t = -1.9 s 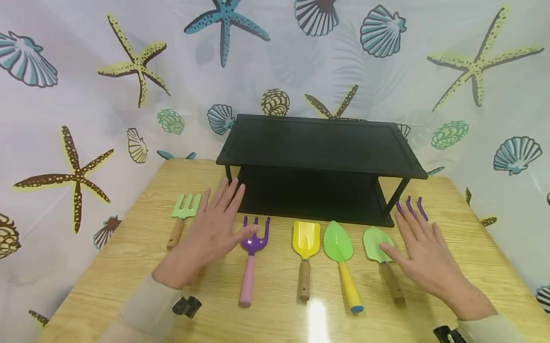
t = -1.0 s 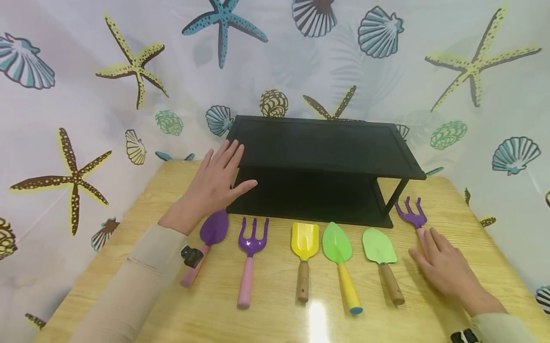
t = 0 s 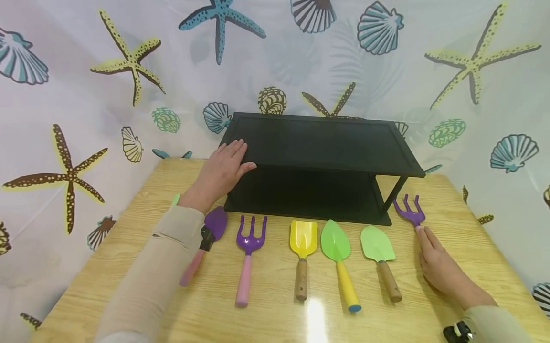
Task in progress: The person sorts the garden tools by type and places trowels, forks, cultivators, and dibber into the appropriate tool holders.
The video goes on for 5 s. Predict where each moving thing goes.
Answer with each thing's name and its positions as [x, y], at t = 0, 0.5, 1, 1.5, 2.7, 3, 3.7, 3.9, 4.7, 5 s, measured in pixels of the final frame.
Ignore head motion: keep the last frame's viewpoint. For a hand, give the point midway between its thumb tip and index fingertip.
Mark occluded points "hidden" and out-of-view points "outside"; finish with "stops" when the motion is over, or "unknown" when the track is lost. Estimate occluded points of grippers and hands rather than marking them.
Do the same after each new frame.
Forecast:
purple cultivator with pink handle: [417, 222] [418, 221] [419, 219] [424, 216] [443, 169] [437, 155] [398, 140] [393, 139] [387, 140] [386, 140]
right hand: [415, 234] [416, 233] [417, 229] [420, 225] [438, 179] [432, 166] [394, 152] [386, 151] [378, 151] [374, 152]

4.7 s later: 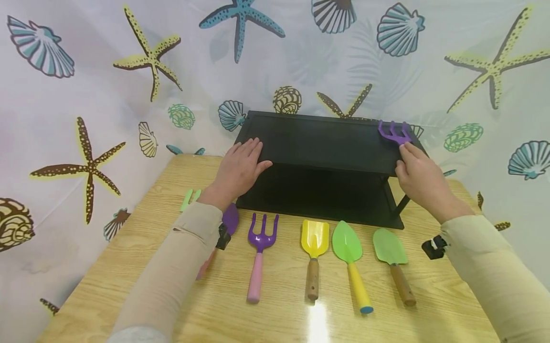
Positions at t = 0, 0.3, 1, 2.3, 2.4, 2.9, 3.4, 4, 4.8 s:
right hand: [394, 153] [390, 154] [410, 158] [441, 213] [439, 217] [419, 238] [398, 252] [383, 264] [388, 267]

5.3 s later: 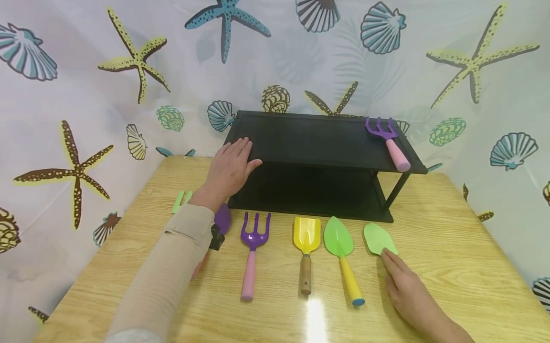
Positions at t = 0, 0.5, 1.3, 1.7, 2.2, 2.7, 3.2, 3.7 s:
light green trowel with wooden handle: [387, 253] [389, 250] [383, 217] [378, 209] [374, 202] [371, 199] [370, 196] [369, 195]
right hand: [380, 259] [382, 254] [376, 223] [372, 214] [366, 205] [363, 202] stops

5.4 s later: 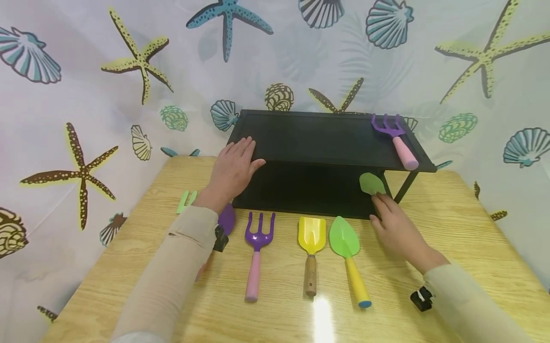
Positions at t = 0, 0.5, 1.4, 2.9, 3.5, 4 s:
right hand: [369, 204] [374, 215] [375, 236] [344, 272] [351, 269] [353, 266]

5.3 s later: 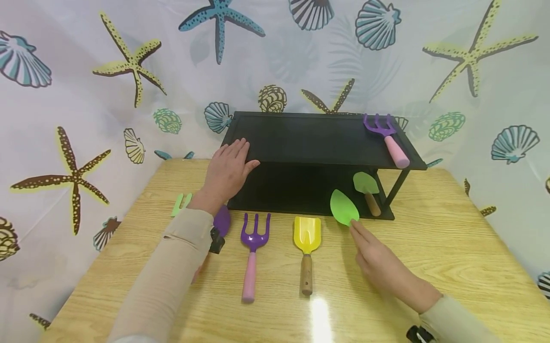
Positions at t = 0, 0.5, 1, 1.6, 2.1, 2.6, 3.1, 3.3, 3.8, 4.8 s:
green leaf-shaped trowel with yellow handle: [354, 226] [348, 212] [344, 203] [341, 196] [335, 192] stops
right hand: [352, 234] [346, 219] [341, 208] [336, 200] [329, 197] [326, 195] [325, 195] [324, 195] [325, 198] [370, 204]

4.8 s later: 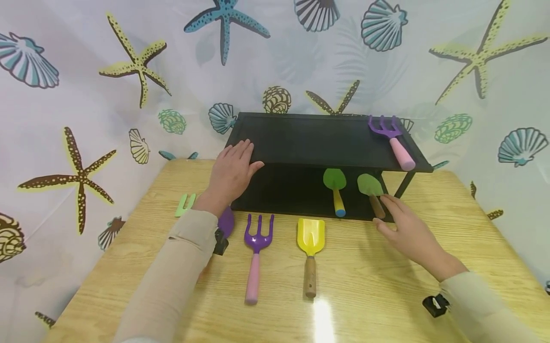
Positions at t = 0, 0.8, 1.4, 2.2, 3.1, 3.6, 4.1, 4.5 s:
right hand: [374, 206] [421, 175] [397, 163] [394, 157] unknown

